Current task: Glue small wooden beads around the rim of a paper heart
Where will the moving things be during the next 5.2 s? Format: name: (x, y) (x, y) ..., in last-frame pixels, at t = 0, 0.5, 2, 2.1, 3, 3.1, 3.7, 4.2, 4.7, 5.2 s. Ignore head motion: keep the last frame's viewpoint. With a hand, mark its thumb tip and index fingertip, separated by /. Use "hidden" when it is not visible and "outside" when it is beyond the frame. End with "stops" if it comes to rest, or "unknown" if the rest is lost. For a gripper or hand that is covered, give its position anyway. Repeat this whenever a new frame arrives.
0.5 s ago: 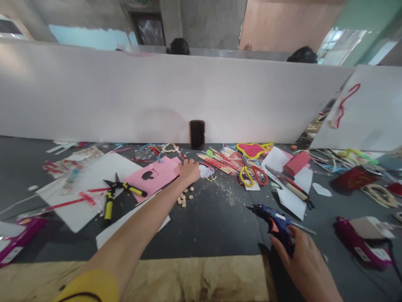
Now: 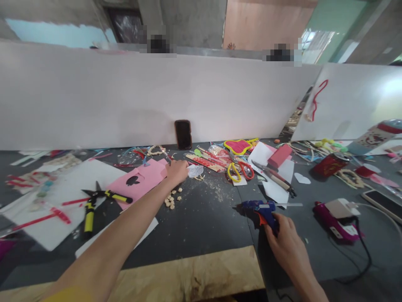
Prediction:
white paper heart: (195, 171) (196, 175) (201, 199) (200, 199) (190, 206) (192, 208) (192, 216) (189, 219) (192, 217) (194, 217)
blue hot glue gun: (261, 211) (272, 200) (275, 185) (275, 186) (274, 191) stops
small wooden bead: hidden hidden hidden hidden hidden hidden hidden (175, 188) (174, 187) (188, 193)
left hand: (188, 169)/(188, 168) (187, 172)/(190, 167) (190, 195)/(193, 194) (189, 196)/(191, 196) (186, 213)/(186, 213) (191, 221)/(190, 215) (200, 249)/(198, 225) (163, 195)/(169, 187) (184, 233)/(193, 221) (188, 234)/(193, 222)
right hand: (269, 221)/(270, 214) (272, 213)/(280, 204) (274, 197)/(279, 183) unknown

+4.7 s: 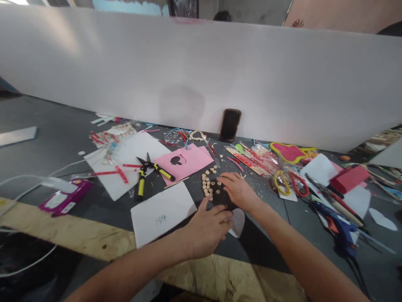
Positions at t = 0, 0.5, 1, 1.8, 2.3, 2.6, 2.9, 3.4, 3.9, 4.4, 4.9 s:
small wooden bead: (219, 183) (236, 196) (231, 210) (231, 209) (236, 205) (237, 200) (232, 196) stops
small wooden bead: hidden hidden hidden hidden hidden hidden hidden (213, 164) (217, 191) (232, 208) (229, 212)
left hand: (226, 236)/(235, 226) (227, 237)/(232, 226) (229, 230)/(231, 226) (228, 229)/(230, 225) (229, 230)/(230, 227) (228, 229)/(229, 228) (228, 228)/(229, 227) (227, 226)/(227, 228) (227, 227)/(227, 227) (234, 244)/(229, 230) (233, 242)/(230, 229)
right hand: (227, 186)/(218, 180) (239, 196)/(234, 194) (237, 211)/(231, 208) (235, 211)/(230, 208) (240, 209)/(235, 204) (241, 202)/(236, 198) (228, 183)/(223, 177) (216, 165)/(211, 164) (220, 188)/(216, 185) (235, 208)/(230, 205) (232, 211)/(226, 208)

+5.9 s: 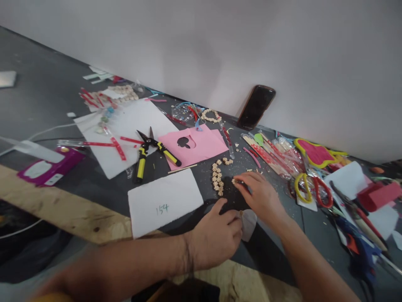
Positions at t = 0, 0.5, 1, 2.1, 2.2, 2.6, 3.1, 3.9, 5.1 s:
small wooden bead: (234, 181) (249, 212) (249, 216) (241, 213) (241, 213) (243, 212) (243, 212) (244, 213) (245, 215)
left hand: (240, 236)/(238, 231) (240, 235)/(240, 230) (239, 235)/(238, 231) (239, 236)/(237, 230) (239, 236)/(237, 230) (239, 233)/(237, 226) (239, 234)/(238, 225) (239, 233)/(237, 226) (237, 226)/(242, 223)
right hand: (238, 184)/(234, 180) (255, 217)/(249, 211) (254, 220)/(248, 214) (246, 214)/(239, 210) (246, 214)/(239, 209) (249, 215)/(243, 210) (248, 214)/(242, 211) (248, 215)/(243, 211) (297, 253)/(283, 241)

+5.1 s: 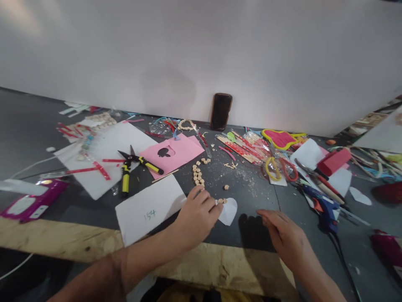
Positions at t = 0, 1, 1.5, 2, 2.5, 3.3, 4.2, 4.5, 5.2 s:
small wooden bead: hidden hidden hidden hidden (224, 176) (227, 171) (238, 198) (240, 201) (224, 199)
left hand: (216, 210)/(220, 207) (175, 193)/(180, 184) (201, 179)/(203, 182) (209, 172)/(211, 171) (208, 193)/(210, 191) (202, 201)/(208, 195) (222, 224)/(225, 209) (220, 222)/(223, 211) (219, 224)/(222, 213)
right hand: (267, 219)/(257, 214) (257, 211)/(251, 199) (259, 203)/(255, 195) (250, 205)/(244, 196) (229, 184)/(221, 179) (229, 173)/(225, 169) (240, 201)/(236, 196) (240, 203)/(236, 200) (230, 202)/(224, 197)

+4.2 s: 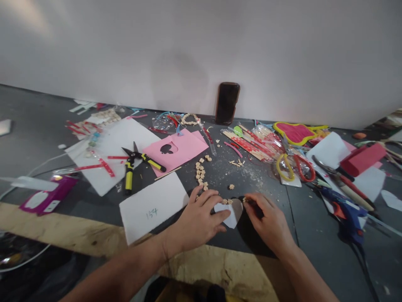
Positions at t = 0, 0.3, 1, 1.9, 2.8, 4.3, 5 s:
small wooden bead: (244, 200) (246, 203) (229, 200) (228, 201) (229, 200) (245, 204) (240, 204)
left hand: (225, 227)/(230, 212) (224, 225)/(228, 213) (223, 227)/(226, 215) (223, 226)/(225, 215) (223, 223)/(226, 210) (228, 225)/(230, 204) (225, 218)/(228, 201)
right hand: (246, 204)/(242, 198) (247, 205)/(242, 201) (235, 204)/(229, 198) (234, 203)/(229, 199) (233, 204)/(230, 199) (255, 208)/(249, 204) (246, 206)/(242, 203)

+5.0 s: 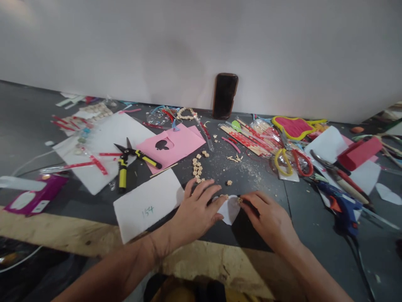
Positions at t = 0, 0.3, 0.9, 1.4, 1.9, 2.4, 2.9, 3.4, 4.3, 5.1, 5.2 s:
white paper heart: (229, 210) (227, 210) (226, 210) (219, 212) (219, 212) (219, 212) (226, 210) stops
small wooden bead: (239, 200) (233, 197) (231, 196) (231, 197) (231, 197) (231, 197) (231, 197) (231, 197) hidden hidden hidden
small wooden bead: hidden hidden hidden hidden hidden (236, 178) (239, 197) (235, 197) hidden hidden hidden
left hand: (223, 215)/(226, 198) (222, 216)/(227, 199) (222, 216)/(228, 198) (200, 184)/(201, 180) (186, 174)/(193, 172) (204, 191)/(211, 187) (221, 209)/(223, 191) (224, 216)/(228, 199) (225, 224)/(227, 200) (228, 226)/(228, 199) (228, 227)/(228, 199)
right hand: (244, 202)/(240, 199) (238, 198)/(233, 196) (236, 198)/(232, 194) (237, 200)/(234, 191) (211, 197)/(206, 194) (236, 183)/(232, 176) (241, 200)/(238, 196) (239, 200)/(236, 198) (236, 200)/(232, 192) (235, 197)/(230, 194) (235, 197)/(230, 194)

